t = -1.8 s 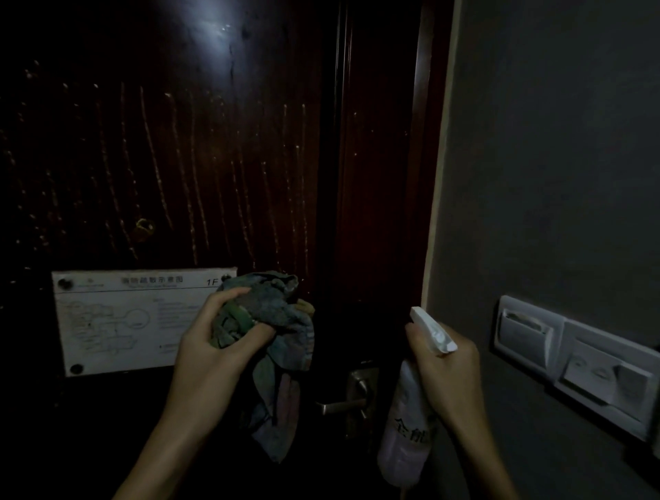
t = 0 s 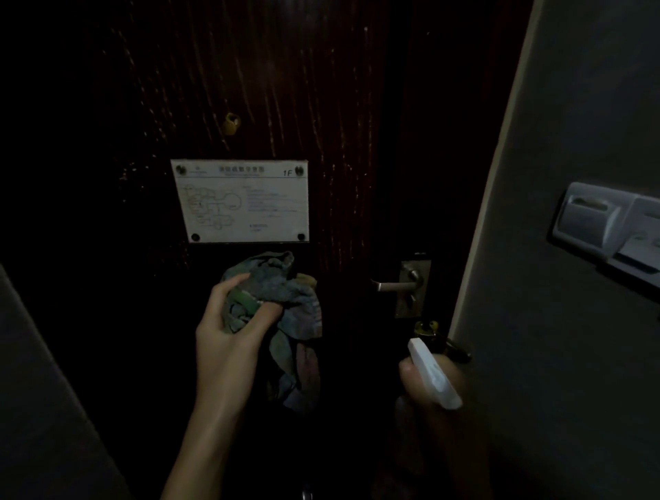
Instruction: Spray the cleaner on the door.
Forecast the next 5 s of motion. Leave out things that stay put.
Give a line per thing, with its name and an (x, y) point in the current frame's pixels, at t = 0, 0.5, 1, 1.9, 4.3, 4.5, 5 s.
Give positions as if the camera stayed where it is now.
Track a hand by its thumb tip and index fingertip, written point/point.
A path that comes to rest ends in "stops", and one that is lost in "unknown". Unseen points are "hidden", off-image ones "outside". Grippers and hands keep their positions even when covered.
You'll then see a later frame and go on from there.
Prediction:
spray bottle of pink cleaner: hidden hidden (151, 297) (82, 213) outside outside outside
gray-green patterned cleaning cloth: hidden hidden (127, 388) (84, 323) (100, 126) (64, 80) (64, 61)

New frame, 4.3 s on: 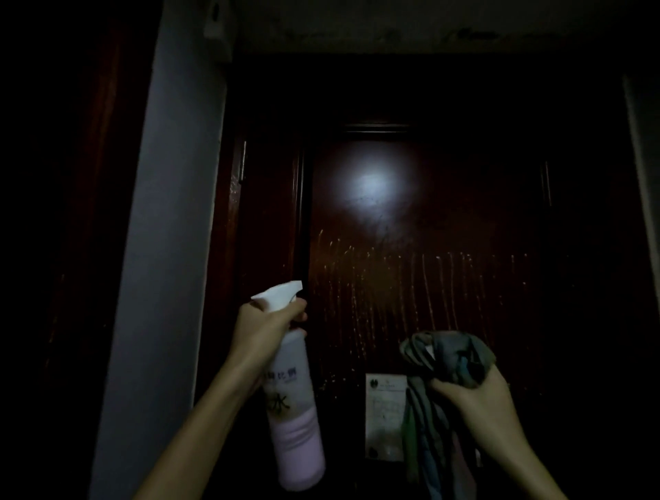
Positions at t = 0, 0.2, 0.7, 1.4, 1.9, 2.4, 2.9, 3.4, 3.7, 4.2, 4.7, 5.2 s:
spray bottle of pink cleaner: (289, 386) (298, 368) (290, 353) (256, 360) (259, 350) (257, 344) (250, 353) (254, 361) (250, 373) (240, 418) (237, 451) outside
gray-green patterned cleaning cloth: (441, 387) (430, 358) (429, 345) (418, 361) (413, 370) (411, 377) (409, 378) (409, 378) (413, 385) (405, 408) (405, 427) (402, 460)
left hand: (304, 299)/(301, 298) (308, 276)/(302, 278) (313, 258)/(295, 268) (265, 270)/(256, 284) (272, 271)/(269, 283) (268, 262)/(259, 282) (269, 263)/(257, 278) (278, 277)/(260, 286) (269, 289)/(257, 302) (269, 319)/(255, 332) (266, 356)/(250, 369) (268, 396)/(248, 412)
right hand: (423, 385)/(439, 350) (410, 342)/(422, 308) (412, 331)/(421, 295) (400, 357)/(404, 310) (399, 361)/(405, 321) (400, 373)/(406, 332) (397, 374)/(403, 332) (397, 365)/(401, 326) (400, 372)/(404, 332) (395, 397)/(396, 358) (398, 409)/(401, 379) (397, 440)/(397, 408)

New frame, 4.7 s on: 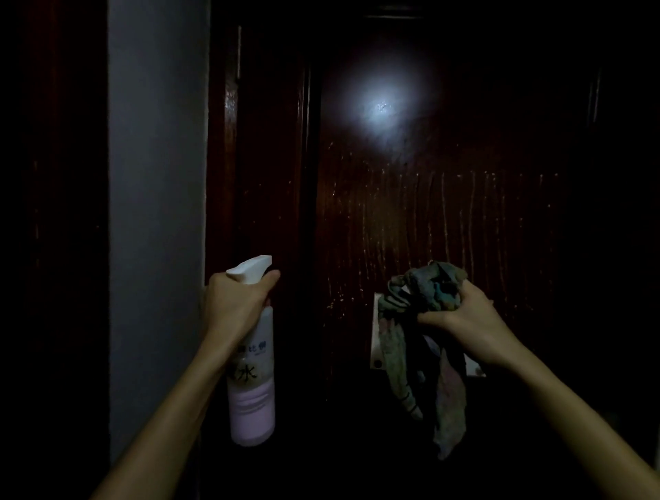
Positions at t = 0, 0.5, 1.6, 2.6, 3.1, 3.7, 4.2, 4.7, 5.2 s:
spray bottle of pink cleaner: (253, 355) (256, 397) (256, 446) (261, 459) (266, 475) outside outside outside outside
gray-green patterned cleaning cloth: (423, 335) (417, 364) (417, 406) (422, 418) (406, 432) (412, 457) (415, 467) (422, 471) (432, 475)
left hand: (278, 268)/(261, 279) (281, 307)/(261, 321) (281, 349)/(269, 362) (283, 367)/(273, 376) (288, 382)/(273, 376) (285, 413)/(269, 401) (288, 441)/(276, 442) (293, 436)/(280, 426) (309, 439)/(301, 441)
right hand: (416, 319)/(421, 291) (412, 347)/(414, 318) (409, 386)/(414, 353) (415, 396)/(421, 361) (401, 414)/(404, 379) (406, 434)/(410, 399) (408, 443)/(411, 407) (416, 450)/(420, 411) (425, 454)/(429, 417)

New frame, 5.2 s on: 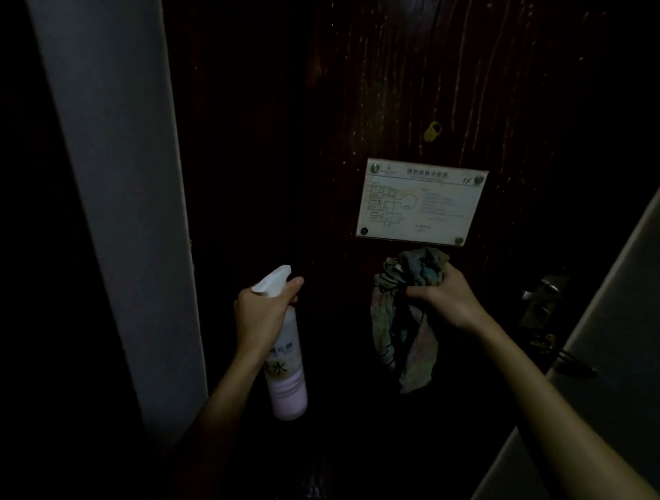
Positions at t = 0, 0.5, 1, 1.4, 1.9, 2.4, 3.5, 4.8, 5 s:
spray bottle of pink cleaner: (284, 348) (275, 357) (278, 353) (282, 336) (281, 316) (280, 288) (273, 284) (272, 255) (270, 252)
gray-green patterned cleaning cloth: (406, 308) (407, 310) (411, 312) (415, 310) (415, 296) (417, 271) (427, 268) (435, 243) (437, 243)
left hand: (297, 281)/(291, 283) (304, 283)/(291, 283) (298, 278)/(287, 285) (296, 264)/(291, 276) (300, 245)/(297, 259) (291, 212)/(285, 231) (293, 203)/(285, 227) (292, 168)/(282, 193) (292, 165)/(284, 193)
right hand: (402, 294)/(410, 265) (402, 295)/(412, 266) (407, 297)/(416, 269) (410, 296)/(419, 268) (411, 283)/(420, 255) (410, 256)/(419, 228) (424, 252)/(437, 221) (430, 226)/(444, 194) (433, 228)/(447, 196)

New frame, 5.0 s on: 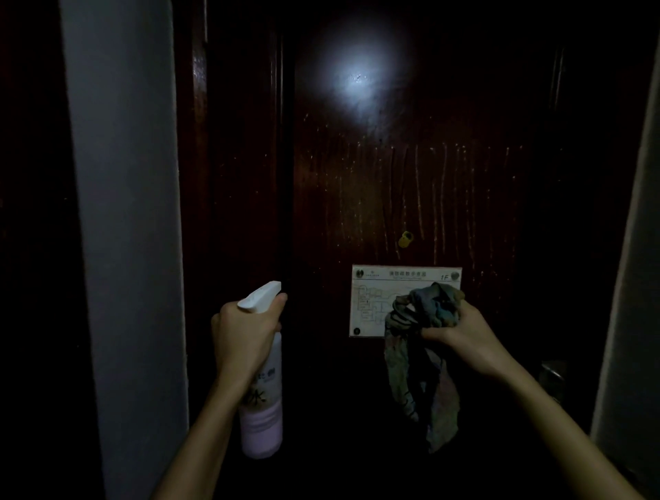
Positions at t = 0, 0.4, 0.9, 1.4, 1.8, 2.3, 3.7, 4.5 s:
spray bottle of pink cleaner: (264, 376) (272, 354) (274, 359) (270, 356) (268, 340) (265, 343) (270, 317) (267, 253)
gray-green patterned cleaning cloth: (422, 350) (419, 344) (421, 342) (425, 340) (421, 339) (420, 324) (413, 311) (378, 250)
left hand: (282, 291)/(276, 316) (292, 272)/(279, 286) (297, 275)/(284, 288) (290, 272)/(280, 287) (278, 258)/(279, 268) (281, 264)/(282, 270) (271, 232)/(277, 243) (268, 160)/(266, 187)
right hand: (416, 335)/(423, 306) (411, 332)/(418, 299) (415, 329)/(422, 298) (418, 326)/(426, 295) (415, 327)/(421, 294) (415, 311)/(422, 281) (409, 297)/(411, 271) (367, 237)/(372, 209)

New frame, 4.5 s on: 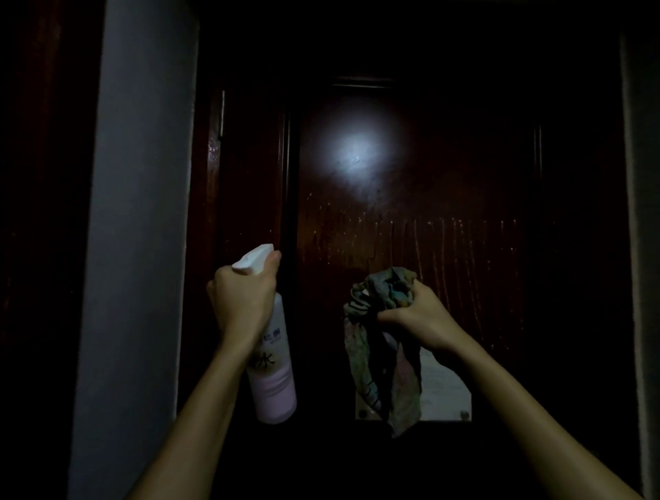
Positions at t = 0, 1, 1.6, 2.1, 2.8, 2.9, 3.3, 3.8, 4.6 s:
spray bottle of pink cleaner: (269, 340) (380, 320) (457, 327) (501, 319) (505, 340) (505, 349) (506, 384) (515, 462) outside
gray-green patterned cleaning cloth: (384, 334) (475, 330) (550, 342) (605, 340) (629, 361) (627, 366) (626, 391) (632, 439) hidden
left hand: (273, 247)/(270, 271) (382, 244)/(378, 263) (471, 245)/(440, 247) (507, 238)/(481, 244) (517, 262)/(491, 261) (519, 267)/(492, 264) (511, 305)/(493, 301) (513, 372)/(500, 398) (593, 410)/(558, 392)
right hand: (371, 321)/(376, 289) (466, 319)/(471, 288) (542, 334)/(538, 303) (597, 328)/(588, 299) (621, 346)/(606, 315) (617, 351)/(605, 320) (614, 374)/(606, 343) (622, 420)/(610, 386) (602, 460)/(560, 411)

